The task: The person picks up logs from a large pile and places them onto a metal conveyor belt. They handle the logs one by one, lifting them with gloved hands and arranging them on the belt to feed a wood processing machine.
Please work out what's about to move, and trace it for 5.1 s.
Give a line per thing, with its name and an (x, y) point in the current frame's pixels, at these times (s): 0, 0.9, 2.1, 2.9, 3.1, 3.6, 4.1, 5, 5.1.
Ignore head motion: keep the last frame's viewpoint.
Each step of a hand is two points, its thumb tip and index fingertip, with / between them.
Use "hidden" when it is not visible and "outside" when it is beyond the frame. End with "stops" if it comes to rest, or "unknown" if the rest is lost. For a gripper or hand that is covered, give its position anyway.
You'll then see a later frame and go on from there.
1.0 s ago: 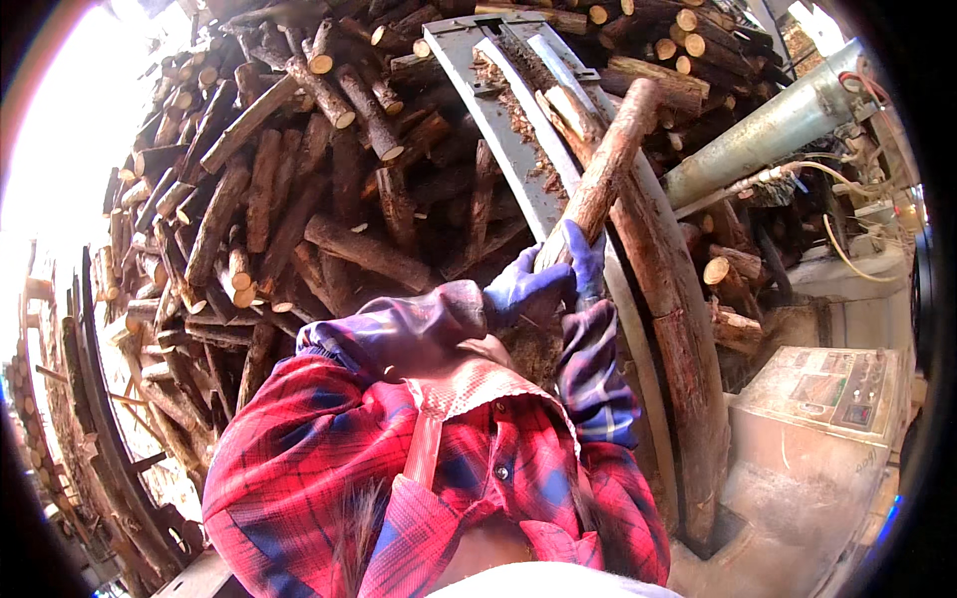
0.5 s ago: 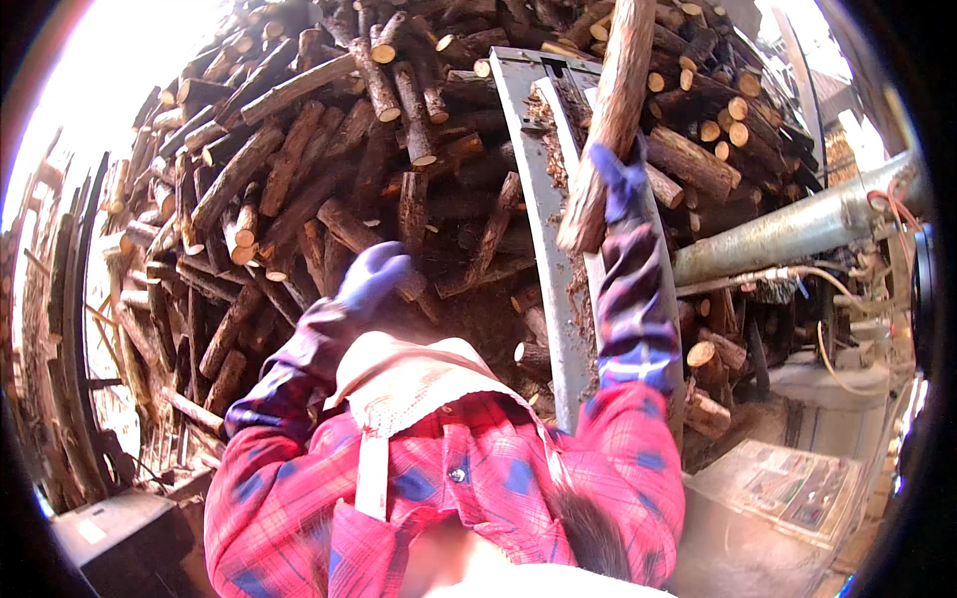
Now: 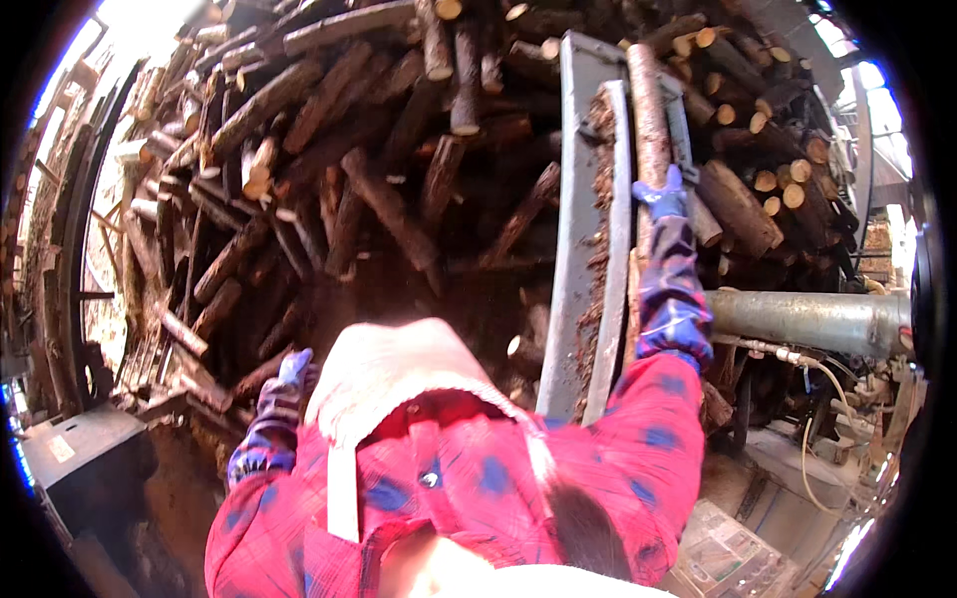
long slender log: (652, 164) (647, 302) (647, 302) (647, 302) (647, 302) (647, 302) (647, 302) hidden hidden
thick reddish-brown log: (392, 214) (392, 214) (370, 238) (681, 112) (644, 128) (637, 126) (646, 175) (640, 210) (640, 210)
left hand: (309, 346)/(308, 357) (388, 207)/(382, 212) (364, 225)/(371, 222) (591, 122)/(578, 101) (456, 153)/(449, 148) (603, 131)/(593, 149) (660, 164)/(650, 174) (367, 273)/(362, 276) (372, 273)/(369, 276)
right hand: (638, 183)/(674, 164) (570, 224)/(598, 194) (513, 216)/(549, 177) (697, 126)/(705, 116) (637, 157)/(674, 142) (630, 153)/(663, 144) (658, 179)/(657, 164) (544, 203)/(555, 172) (472, 197)/(482, 175)

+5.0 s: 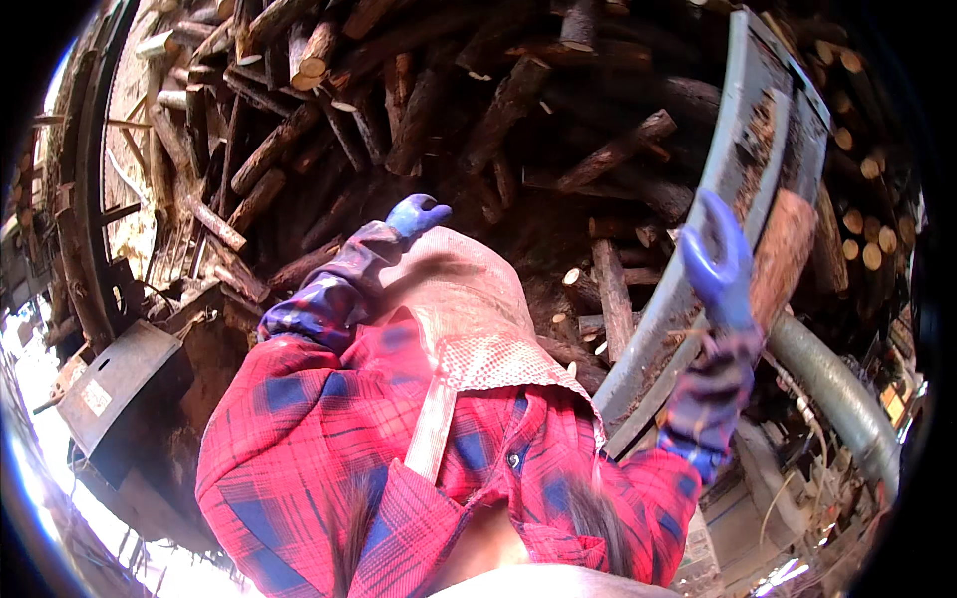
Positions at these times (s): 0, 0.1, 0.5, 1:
dark rough-barked log: (504, 112) (504, 112) (504, 112) (495, 142)
left hand: (449, 209)/(441, 205) (454, 208)/(449, 205) (453, 144)/(453, 151) (476, 137)/(475, 130)
right hand: (684, 240)/(707, 204) (601, 178)/(617, 149) (512, 164)/(523, 168) (508, 144)/(520, 143)

